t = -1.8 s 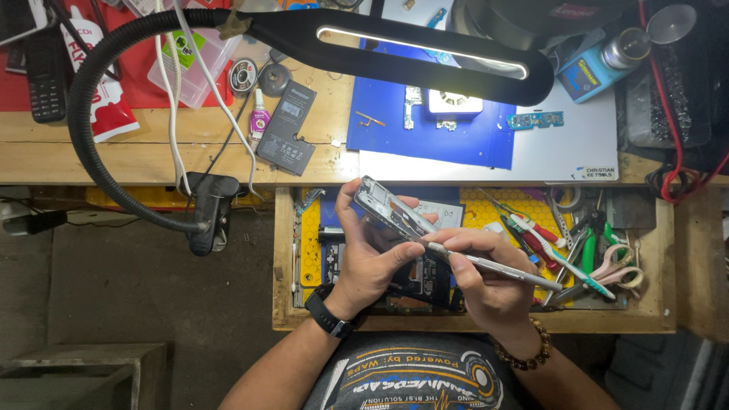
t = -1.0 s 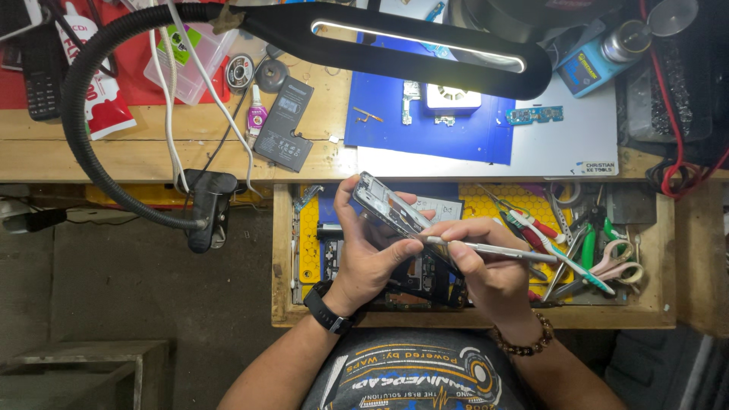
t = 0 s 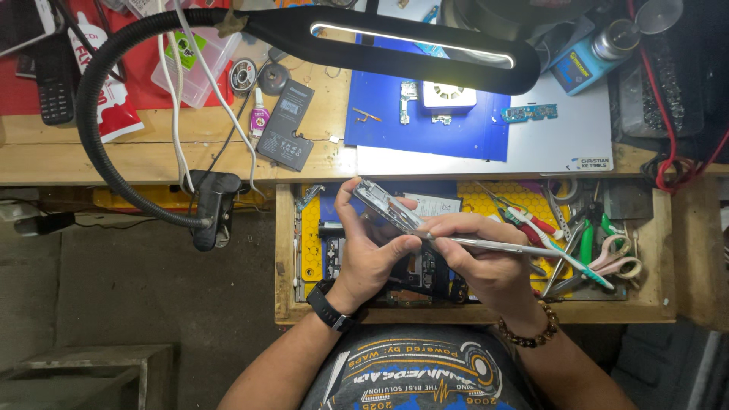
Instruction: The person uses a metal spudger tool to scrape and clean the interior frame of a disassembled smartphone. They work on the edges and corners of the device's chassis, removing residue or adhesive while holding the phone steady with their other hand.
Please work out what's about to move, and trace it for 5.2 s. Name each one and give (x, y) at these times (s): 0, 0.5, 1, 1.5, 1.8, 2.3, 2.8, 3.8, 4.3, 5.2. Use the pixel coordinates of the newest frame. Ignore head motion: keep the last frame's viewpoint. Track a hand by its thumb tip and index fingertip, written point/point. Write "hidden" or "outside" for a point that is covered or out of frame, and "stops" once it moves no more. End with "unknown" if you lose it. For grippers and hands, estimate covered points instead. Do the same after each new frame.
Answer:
silver metal spudger tool: (485, 244) (485, 242) (484, 242) (485, 240) (487, 236) (488, 243) (493, 240) (492, 247) (490, 251) (489, 258)

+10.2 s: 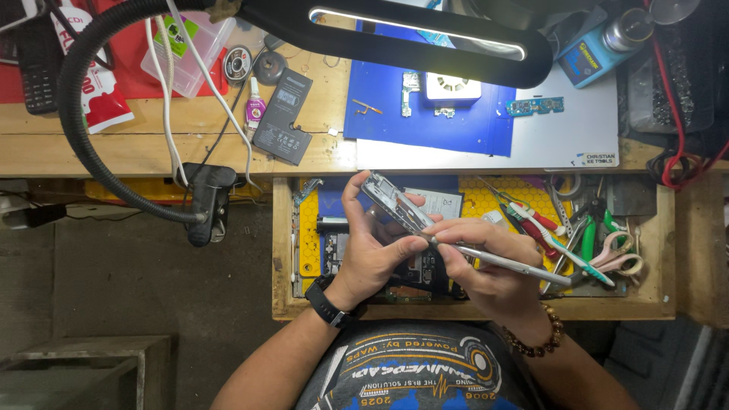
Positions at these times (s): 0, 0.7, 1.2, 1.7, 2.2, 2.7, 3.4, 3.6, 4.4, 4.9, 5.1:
silver metal spudger tool: (498, 261) (499, 252) (498, 237) (498, 238) (499, 238) (502, 253) (494, 240) (494, 240) (501, 256) (499, 265) (497, 268)
right hand: (441, 248)/(442, 237) (446, 245)/(442, 235) (454, 238)/(449, 232) (455, 240)/(451, 233) (455, 240)/(450, 232) (449, 247)/(445, 237) (454, 242)/(448, 235) (454, 244)/(448, 235) (449, 247)/(447, 237) stops

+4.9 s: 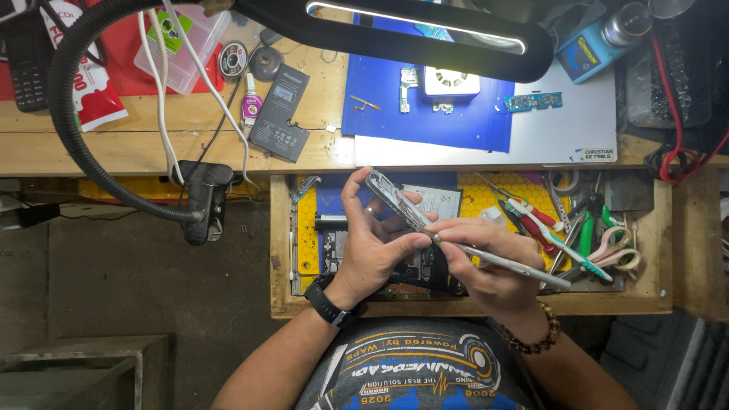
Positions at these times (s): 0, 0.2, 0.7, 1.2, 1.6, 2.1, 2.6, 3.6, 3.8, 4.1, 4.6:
silver metal spudger tool: (499, 261) (497, 263) (496, 239) (494, 232) (501, 251) (501, 256) (490, 275) (487, 278) (487, 279) (484, 285) (483, 286)
left hand: (424, 240)/(372, 169) (424, 240)/(372, 170) (427, 241)/(377, 170) (429, 240)/(378, 168) (425, 236)/(376, 168) (425, 237)/(376, 169) (416, 245)/(376, 165) (418, 249)/(381, 163) (418, 249)/(382, 163) stops
right hand: (442, 244)/(444, 233) (443, 245)/(444, 234) (457, 240)/(451, 231) (462, 237)/(456, 228) (454, 243)/(451, 234) (448, 245)/(447, 235) (437, 253)/(437, 241) (433, 255)/(435, 239) (432, 257)/(435, 241) (430, 260)/(433, 244) (426, 260)/(430, 244)

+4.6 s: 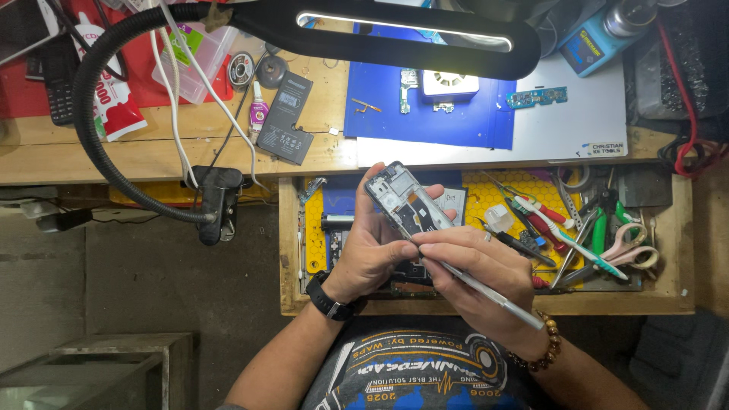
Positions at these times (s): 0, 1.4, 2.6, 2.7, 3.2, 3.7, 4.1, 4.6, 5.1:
silver metal spudger tool: (480, 286) (485, 267) (485, 237) (485, 236) (482, 237) (481, 236) (478, 238) (477, 244) (477, 249)
left hand: (413, 249)/(385, 161) (416, 240)/(378, 169) (423, 241)/(382, 170) stops
right hand: (423, 260)/(425, 244) (430, 248)/(428, 235) (437, 234)/(429, 219) (438, 235)/(430, 219) (445, 233)/(441, 221) (446, 236)/(444, 221) (446, 240)/(441, 223) stops

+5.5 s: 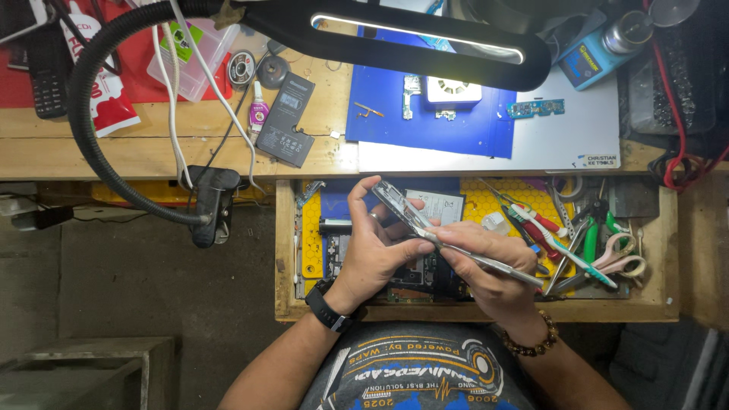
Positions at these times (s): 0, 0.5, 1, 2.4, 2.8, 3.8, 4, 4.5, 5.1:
disassembled smartphone frame: (418, 223) (423, 228) (405, 229) (388, 202) stops
silver metal spudger tool: (478, 257) (507, 227) (502, 202) (515, 155) (514, 153) (513, 154) (514, 155) stops
left hand: (427, 245)/(384, 180) (423, 240)/(386, 175) (389, 215)/(422, 196) (379, 168)/(419, 186) (383, 167)/(417, 187) (384, 166)/(419, 183) (383, 166)/(419, 183) (383, 169)/(417, 176) (384, 171)/(416, 177)
right hand: (448, 252)/(442, 233) (474, 220)/(464, 204) (454, 193)/(451, 177) (462, 167)/(456, 157) (459, 164)/(455, 154) (460, 167)/(456, 156) stops

